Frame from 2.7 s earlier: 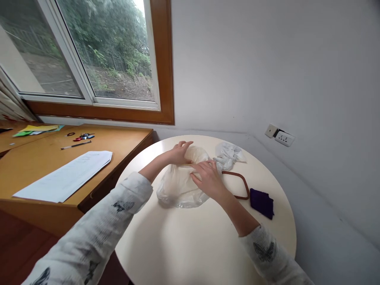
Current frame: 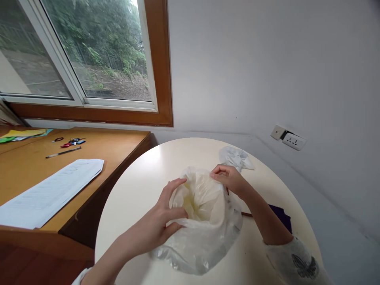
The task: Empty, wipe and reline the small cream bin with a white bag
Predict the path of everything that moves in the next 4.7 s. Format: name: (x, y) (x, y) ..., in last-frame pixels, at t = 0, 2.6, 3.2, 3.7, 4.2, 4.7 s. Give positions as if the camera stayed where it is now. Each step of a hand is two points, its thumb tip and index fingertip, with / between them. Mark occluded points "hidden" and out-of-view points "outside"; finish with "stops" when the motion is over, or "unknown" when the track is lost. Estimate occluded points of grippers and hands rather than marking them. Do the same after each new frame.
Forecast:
small cream bin: (201, 209) (212, 210) (214, 211) (216, 211) (212, 208) (192, 181)
white plastic bin liner: (199, 227) (205, 225) (210, 229) (211, 229) (212, 231) (191, 198)
left hand: (178, 220)/(187, 224) (227, 247)/(221, 259) (226, 245)/(220, 259) (229, 246)/(224, 260) (204, 219)/(202, 232) (182, 183)/(183, 182)
right hand: (211, 174)/(213, 178) (215, 224)/(213, 219) (213, 223)/(218, 222) (199, 220)/(200, 216) (225, 197)/(212, 201) (249, 208)/(242, 208)

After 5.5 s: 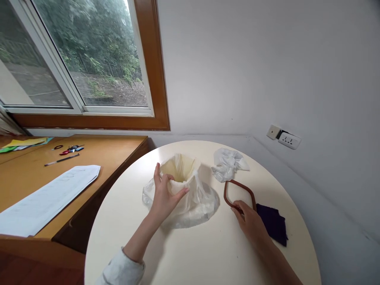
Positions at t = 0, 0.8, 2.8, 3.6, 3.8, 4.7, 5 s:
small cream bin: (180, 180) (181, 194) (188, 197) stops
white plastic bin liner: (184, 196) (185, 212) (189, 217) stops
brown bin rim ring: (240, 196) (231, 198) (233, 201) (212, 152) (191, 157) (177, 161) (169, 169)
left hand: (186, 188)/(175, 183) (179, 199)/(164, 187) (181, 209)/(164, 173) (161, 152)/(164, 148) (164, 150)/(165, 140) (164, 155)/(169, 150) (153, 153)/(159, 152)
right hand: (234, 208)/(233, 209) (235, 210)/(235, 210) (242, 211)/(240, 205) (220, 173)/(211, 173) (208, 177)/(197, 184) (196, 185)/(205, 177) (206, 172)/(199, 162)

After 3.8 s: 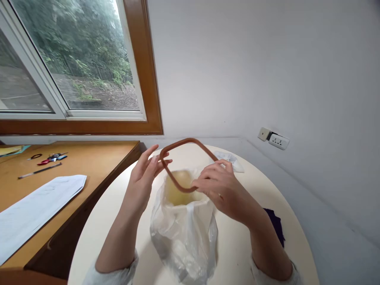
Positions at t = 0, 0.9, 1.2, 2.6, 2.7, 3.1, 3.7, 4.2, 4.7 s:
brown bin rim ring: (189, 165) (182, 172) (167, 178) (182, 212) (186, 196) (188, 182) (187, 186) stops
left hand: (158, 157)/(160, 146) (159, 162)/(164, 157) (147, 161)/(153, 159) (175, 181)/(183, 171) (172, 179)/(178, 167) (170, 174)/(171, 162) (170, 178)/(174, 170) (170, 179)/(176, 178) (168, 181)/(174, 174)
right hand: (206, 184)/(195, 192) (194, 193)/(203, 183) (204, 178)/(196, 168) (200, 181)/(203, 191) (207, 175)/(210, 187) (210, 176)/(208, 161) (208, 180)/(204, 173) stops

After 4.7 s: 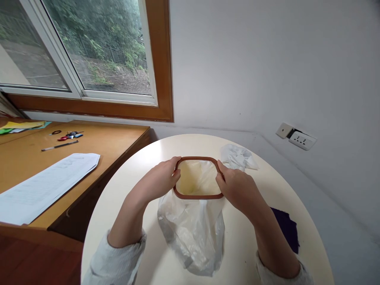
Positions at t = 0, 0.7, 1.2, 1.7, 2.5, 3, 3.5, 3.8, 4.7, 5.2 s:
small cream bin: (198, 196) (198, 196) (198, 196) (198, 196) (198, 196) (198, 196) (198, 196) (198, 196) (192, 193) (193, 163)
white plastic bin liner: (194, 219) (194, 219) (194, 219) (194, 219) (194, 219) (194, 219) (194, 219) (194, 219) (184, 206) (184, 175)
brown bin rim ring: (199, 178) (199, 181) (199, 182) (199, 182) (198, 181) (198, 180) (199, 181) (200, 182) (195, 171) (196, 150)
left hand: (180, 169)/(185, 163) (178, 173)/(186, 165) (178, 173)/(186, 166) (178, 175)/(187, 166) (176, 177)/(185, 167) (189, 168)/(186, 160) (199, 175)/(192, 160) (198, 173)/(192, 158) (162, 153)/(167, 150) (155, 174)/(159, 173)
right hand: (223, 175)/(218, 166) (225, 176)/(220, 173) (224, 176)/(219, 176) (223, 178)/(219, 172) (222, 177)/(220, 168) (217, 175)/(217, 167) (204, 176)/(205, 160) (205, 176)/(204, 160) (195, 197)/(191, 190) (183, 162)/(187, 162)

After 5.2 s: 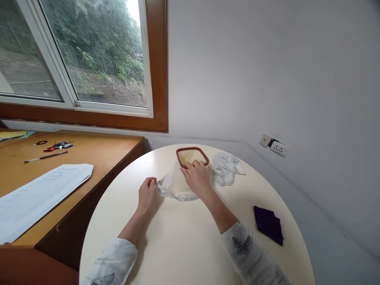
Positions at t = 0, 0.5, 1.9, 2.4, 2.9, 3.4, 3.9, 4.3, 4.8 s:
small cream bin: (191, 169) (192, 158) stops
white plastic bin liner: (182, 181) (183, 168) (191, 167) stops
brown bin rim ring: (192, 158) (193, 148) stops
purple cloth: (268, 225) (268, 225) (221, 202) (211, 185) (213, 189) stops
left hand: (154, 181)/(158, 181) (159, 181)/(160, 181) (158, 194)/(159, 191) (156, 199)/(158, 195) (159, 211)/(161, 209) (180, 238)/(184, 213) unknown
right hand: (182, 168)/(185, 168) (183, 155)/(186, 155) (211, 208)/(215, 194) (204, 188)/(206, 179) (215, 223)/(210, 208) (217, 236)/(214, 214) unknown

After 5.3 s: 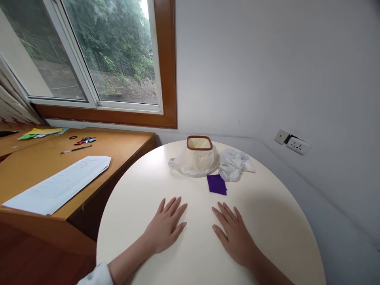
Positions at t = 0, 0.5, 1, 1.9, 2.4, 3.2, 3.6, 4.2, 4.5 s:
small cream bin: (199, 155) (199, 155) (199, 155) (196, 154) (186, 164) (184, 171) stops
white plastic bin liner: (196, 162) (196, 162) (196, 162) (189, 163) (181, 173) (184, 181) (185, 181) stops
brown bin rim ring: (199, 142) (199, 142) (199, 142) (199, 144) (186, 153) (184, 160) (184, 160) (184, 157) (186, 157)
left hand: (182, 224)/(188, 205) (190, 205)/(194, 202) (187, 188)/(186, 190) (185, 180)/(182, 185) (181, 175)/(169, 164) (188, 182)/(166, 160) (187, 181)/(168, 160) stops
right hand: (216, 227)/(212, 209) (213, 205)/(209, 207) (203, 186)/(202, 188) (200, 153)/(199, 151) (192, 161)/(190, 162) (193, 168)/(193, 169) (193, 167)/(193, 168) (194, 164)/(192, 165) (194, 163)/(192, 163)

